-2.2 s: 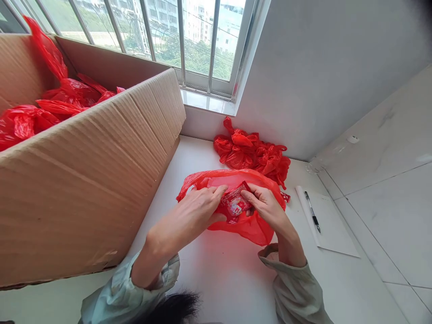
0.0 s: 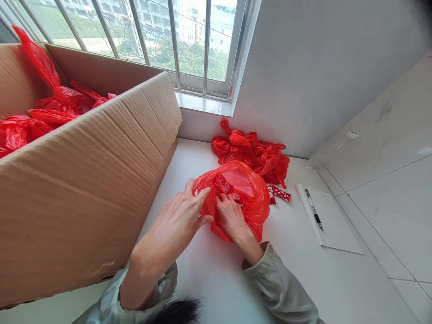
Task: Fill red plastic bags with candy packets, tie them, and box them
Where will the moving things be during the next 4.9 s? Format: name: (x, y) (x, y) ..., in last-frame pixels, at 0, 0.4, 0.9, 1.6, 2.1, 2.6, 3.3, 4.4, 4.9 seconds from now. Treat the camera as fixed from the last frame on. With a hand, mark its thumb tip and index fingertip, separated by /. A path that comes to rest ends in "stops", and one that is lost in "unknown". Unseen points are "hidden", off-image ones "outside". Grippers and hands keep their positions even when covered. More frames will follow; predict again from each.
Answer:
red plastic bag: (236, 198) (239, 207) (233, 206) stops
red candy packet with black character: hidden hidden (235, 202) (227, 193) (230, 193) (228, 192) (230, 196) (230, 197) (235, 197)
left hand: (208, 215)/(211, 196) (206, 210)/(199, 223) (226, 196)/(230, 193) (233, 198)/(229, 194) (233, 198)/(227, 196) (232, 195)/(223, 194) (237, 199)/(225, 203) (240, 196)/(228, 202) unknown
right hand: (224, 208)/(215, 201) (240, 197)/(231, 191) (238, 198)/(230, 183) (232, 199)/(230, 189) (239, 188)/(240, 193) (240, 185)/(243, 192) (239, 188)/(240, 196) (240, 190)/(242, 197) (245, 188)/(245, 195)

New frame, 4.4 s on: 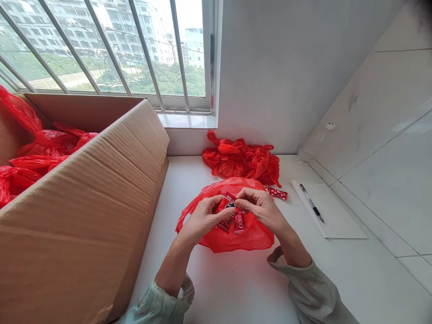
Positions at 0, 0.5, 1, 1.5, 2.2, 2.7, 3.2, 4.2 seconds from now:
red candy packet with black character: (227, 211) (232, 209) (232, 208) (232, 213) (232, 211) (233, 212) (235, 207) (233, 202)
right hand: (235, 201)/(239, 208) (240, 198)/(241, 205) (237, 199)/(241, 204) (237, 200)/(241, 207) (238, 197)/(240, 205) (238, 197)/(240, 204) (241, 194)/(243, 202) (233, 202)/(234, 199)

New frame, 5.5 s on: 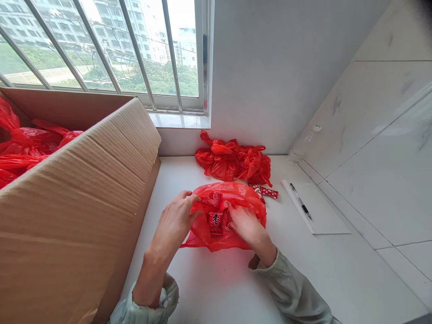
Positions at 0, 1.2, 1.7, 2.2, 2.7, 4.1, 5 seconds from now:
dark red COCO candy packet: (227, 219) (224, 211) (216, 213) (257, 196) (263, 192) hidden (263, 191)
dark candy packet with cream label: hidden hidden hidden hidden hidden (244, 210) (231, 216)
left hand: (199, 208)/(201, 207) (203, 200)/(209, 203) (220, 214)/(218, 217) (210, 205)/(209, 205) (198, 214)/(199, 212) (238, 225)/(231, 211) (195, 207)/(195, 201)
right hand: (233, 221)/(227, 210) (228, 202)/(224, 205) (222, 209)/(223, 212) (260, 191)/(263, 195) (265, 191)/(262, 191) (245, 200)/(244, 201) (232, 207)/(231, 213)

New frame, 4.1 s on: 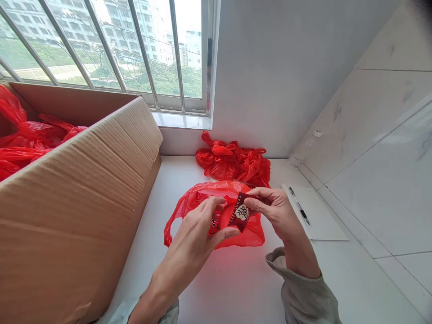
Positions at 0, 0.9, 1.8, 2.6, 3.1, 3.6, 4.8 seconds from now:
red plastic bag: (219, 214) (219, 214) (214, 218) (210, 220) (209, 219) (213, 215) (215, 219)
dark candy packet with cream label: (241, 212) (228, 217) (230, 207) stops
dark red COCO candy packet: hidden hidden hidden hidden (203, 217) (199, 220) (192, 224)
left hand: (235, 225)/(228, 211) (193, 206)/(193, 200) unknown
right hand: (243, 201)/(242, 202) (230, 208)/(229, 214) (219, 237)/(213, 244) (205, 222)/(199, 215) (210, 210)/(205, 205) (206, 223)/(195, 225) (218, 236)/(216, 220)

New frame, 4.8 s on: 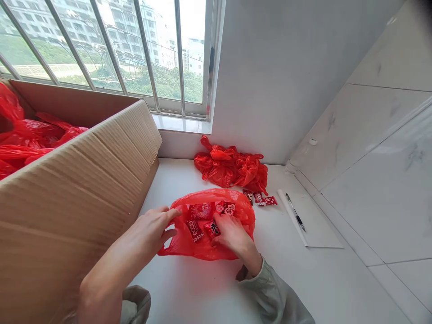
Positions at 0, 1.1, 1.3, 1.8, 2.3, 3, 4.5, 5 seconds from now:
red plastic bag: (213, 224) (209, 222) (213, 217) (214, 222) (218, 225) (216, 234) (231, 216) (237, 211)
red candy packet with black character: (213, 230) (198, 226) (198, 226) (198, 226) (198, 226) (198, 226) hidden hidden
left hand: (180, 223)/(183, 225) (171, 207)/(164, 202) (177, 202)/(171, 187) (169, 207)/(165, 185) (179, 209)/(169, 175) (166, 248)/(164, 226) (194, 183)/(201, 191) (245, 237)/(217, 178)
right hand: (214, 242)/(213, 226) (253, 221)/(241, 217) (253, 215)/(246, 203) (263, 205)/(250, 209) (276, 199)/(259, 193) (284, 220)/(269, 217) (282, 171)/(281, 169) (261, 185)/(252, 182)

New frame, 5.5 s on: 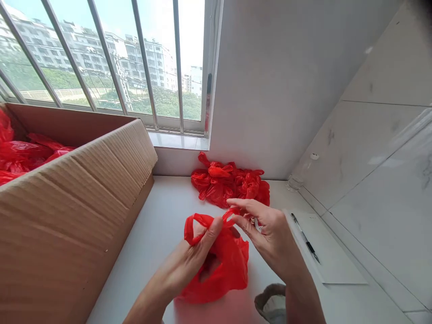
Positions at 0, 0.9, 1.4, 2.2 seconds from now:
red plastic bag: (219, 263) (219, 265) (218, 267) (215, 242)
left hand: (221, 226)/(216, 272) (206, 224)/(216, 236) (216, 226)/(208, 254) (185, 254)/(174, 282)
right hand: (236, 216)/(227, 202) (221, 225)/(207, 208) (229, 216)/(217, 220) (248, 202)/(241, 202)

